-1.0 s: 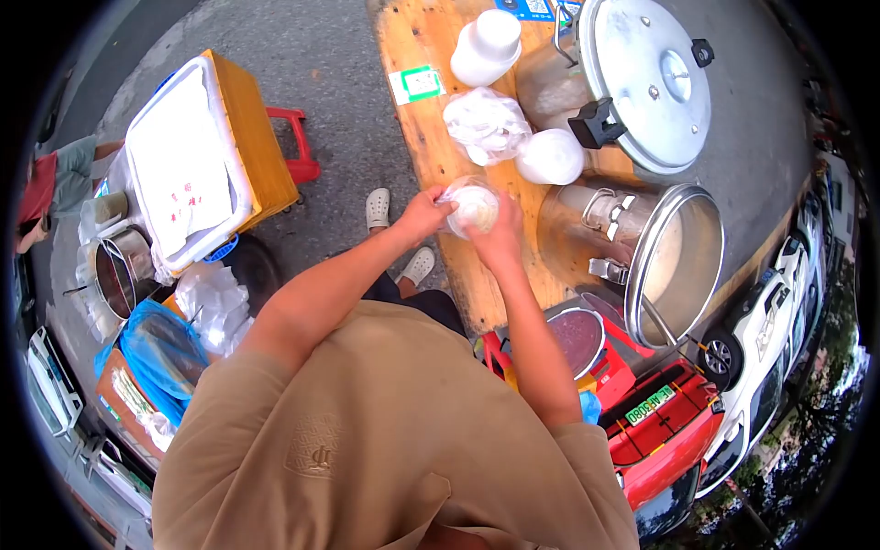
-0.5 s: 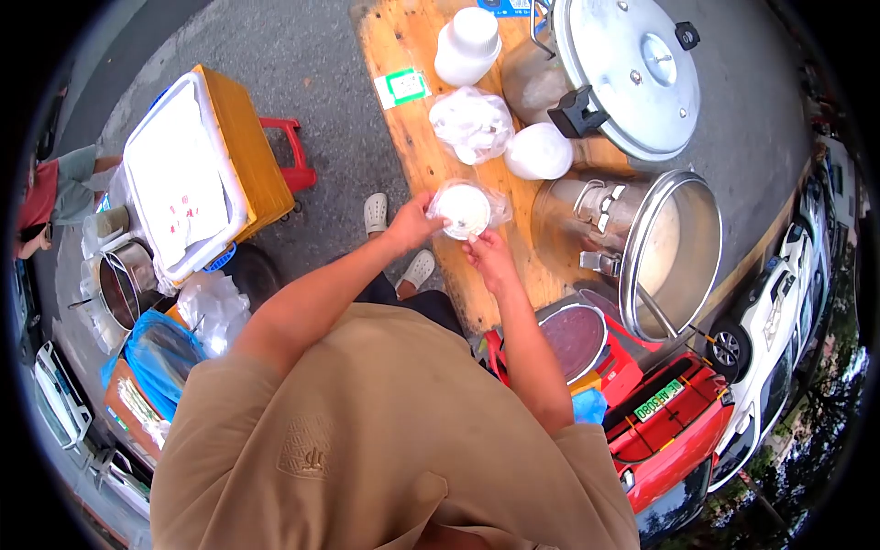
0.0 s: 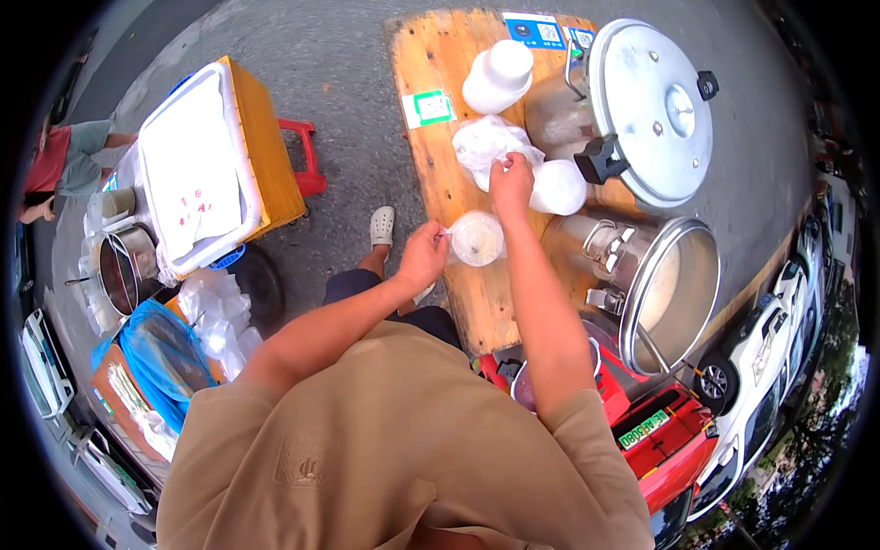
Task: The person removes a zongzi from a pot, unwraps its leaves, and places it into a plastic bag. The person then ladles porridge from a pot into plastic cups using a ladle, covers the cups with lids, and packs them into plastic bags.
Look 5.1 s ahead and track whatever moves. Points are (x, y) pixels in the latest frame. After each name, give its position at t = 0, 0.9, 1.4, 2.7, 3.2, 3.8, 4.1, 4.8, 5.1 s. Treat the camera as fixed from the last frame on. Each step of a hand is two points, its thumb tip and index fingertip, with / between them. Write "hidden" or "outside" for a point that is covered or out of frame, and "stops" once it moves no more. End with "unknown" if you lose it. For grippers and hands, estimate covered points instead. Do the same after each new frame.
small clear plastic bag: (473, 238) (474, 233) (496, 244) hidden (480, 255) (483, 250) (478, 245) (482, 246) (492, 255)
left hand: (446, 238)/(441, 236) (461, 225)/(460, 228) (469, 253)/(466, 253) (511, 276)/(515, 273) (499, 238)/(495, 242) (476, 238)/(478, 226) (446, 214)/(448, 203) (457, 215)/(459, 203) (506, 247)/(508, 236)
right hand: (498, 159)/(508, 157) (485, 246)/(484, 232) (527, 250)/(526, 247) (493, 256)/(487, 247) (494, 263)/(492, 257) (500, 263)/(504, 270) (503, 262)/(505, 271) (515, 270)/(515, 273) (511, 252)/(512, 249)

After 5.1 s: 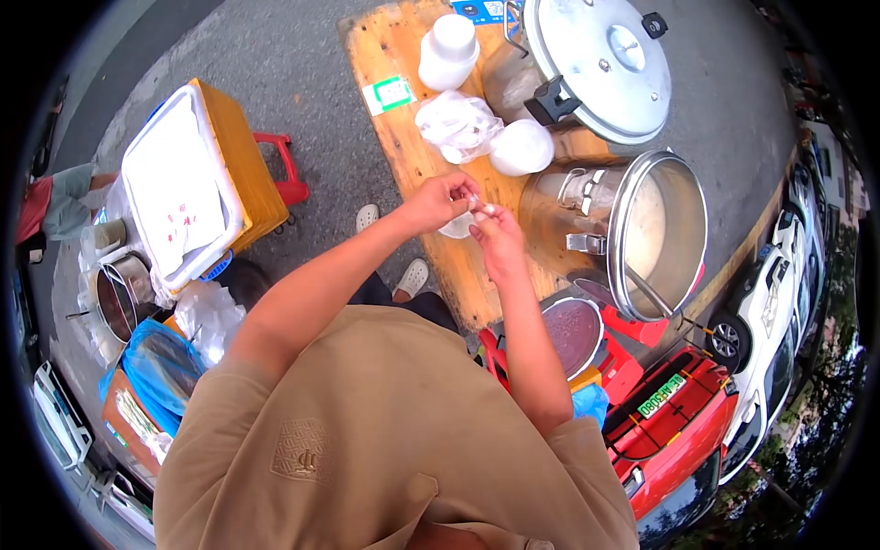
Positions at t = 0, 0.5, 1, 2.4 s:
left hand: (475, 204)/(476, 194) (469, 202)/(475, 194) (453, 207)/(461, 198) (341, 537)/(344, 536)
right hand: (481, 209)/(483, 207) (481, 197)/(486, 195) (472, 217)/(470, 220) (274, 537)/(255, 541)

